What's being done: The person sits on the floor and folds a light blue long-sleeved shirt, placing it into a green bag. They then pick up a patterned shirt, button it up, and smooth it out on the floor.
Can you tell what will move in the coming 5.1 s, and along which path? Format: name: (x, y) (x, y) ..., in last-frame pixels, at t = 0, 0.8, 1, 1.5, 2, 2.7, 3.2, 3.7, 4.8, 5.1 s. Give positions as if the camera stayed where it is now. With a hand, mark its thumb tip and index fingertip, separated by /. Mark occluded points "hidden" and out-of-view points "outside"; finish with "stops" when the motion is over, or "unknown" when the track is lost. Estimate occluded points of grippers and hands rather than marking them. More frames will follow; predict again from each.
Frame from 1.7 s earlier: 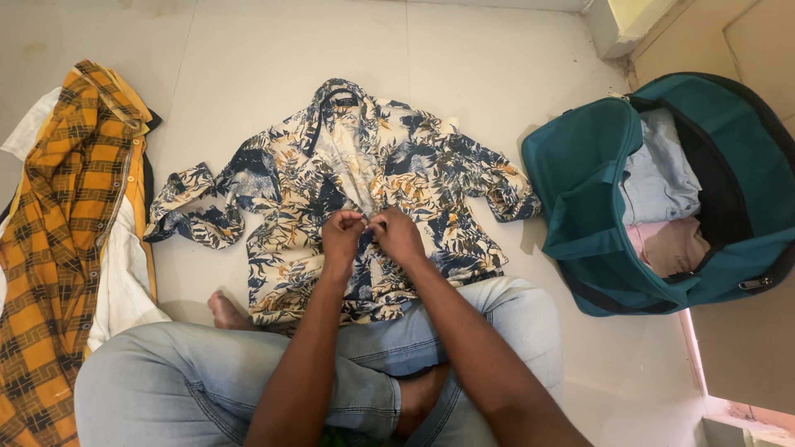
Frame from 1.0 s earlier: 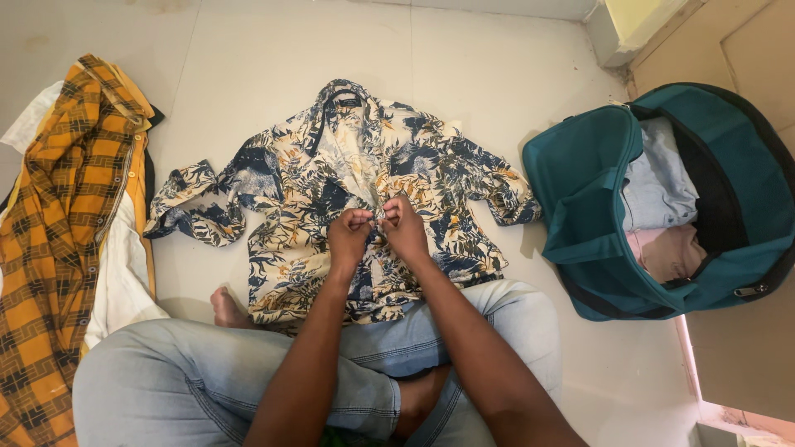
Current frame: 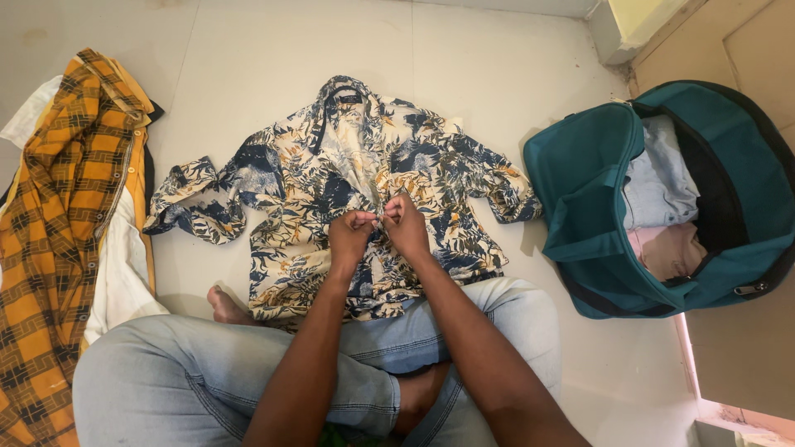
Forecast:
leaf-patterned cream and navy shirt: (369, 200) (369, 200) (368, 200) (368, 200) (368, 200) (368, 200) (368, 200) (367, 197) (360, 220) (359, 220)
left hand: (373, 222)/(373, 216) (371, 224)/(371, 218) (369, 222)/(370, 216) (369, 218)/(368, 216) (368, 219)/(366, 216) (368, 221)/(367, 217) (362, 217)/(361, 215) (381, 233)/(342, 201) (351, 218)/(339, 226) (356, 225)/(340, 230)
right hand: (383, 216)/(389, 208) (382, 219)/(386, 211) (380, 219)/(383, 211) (377, 222)/(381, 215) (377, 222)/(377, 216) (378, 223)/(376, 217) (378, 236)/(381, 236) (391, 231)/(407, 198) (367, 239)/(376, 217) (372, 230)/(377, 215)

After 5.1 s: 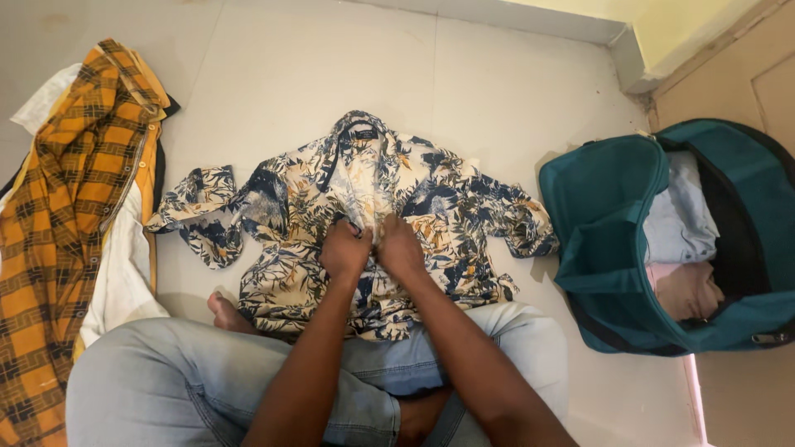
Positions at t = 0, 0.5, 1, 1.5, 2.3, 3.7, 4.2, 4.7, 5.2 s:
left hand: (368, 232)/(352, 236) (367, 217)/(360, 208) (378, 152)/(388, 151) (354, 208)/(350, 210) (371, 239)/(354, 240) (372, 228)/(376, 234) (373, 232)/(368, 231) (375, 240)/(366, 232) (377, 242)/(365, 229)

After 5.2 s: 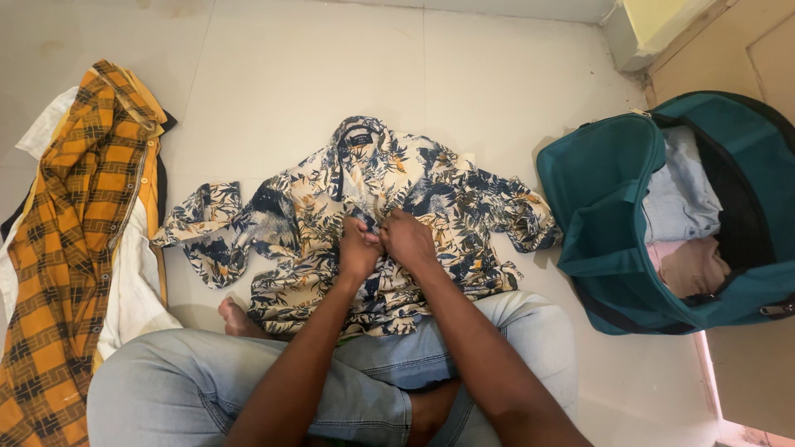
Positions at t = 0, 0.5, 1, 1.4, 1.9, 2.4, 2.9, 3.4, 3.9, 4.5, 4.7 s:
right hand: (383, 231)/(387, 232) (397, 224)/(391, 215) (388, 228)/(387, 215) (387, 229)/(384, 217) (388, 226)/(391, 221) (387, 226)/(387, 223) (382, 234)/(384, 228) (379, 235)/(381, 227) (379, 235)/(379, 228) (376, 265)/(381, 267) (381, 240)/(386, 238)

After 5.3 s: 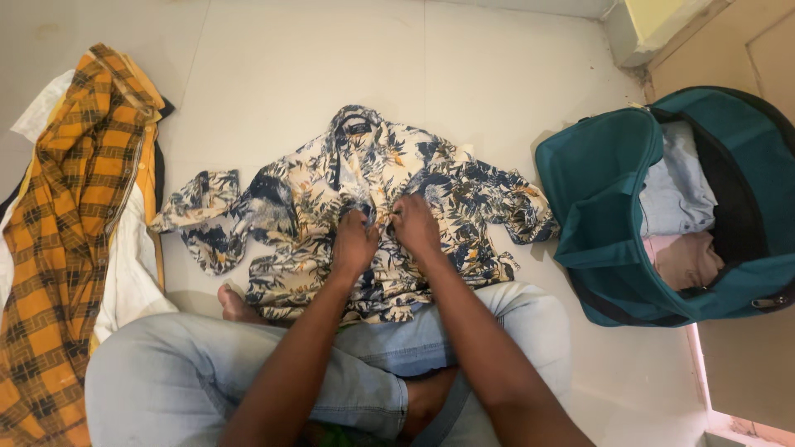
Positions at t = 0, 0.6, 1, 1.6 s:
leaf-patterned cream and navy shirt: (371, 216) (373, 235) stops
left hand: (375, 230)/(364, 222) (363, 234)/(358, 242) (354, 221)/(351, 240) (356, 223)/(349, 226)
right hand: (389, 223)/(397, 212) (397, 238)/(406, 229) (384, 231)/(383, 214) (387, 223)/(389, 211)

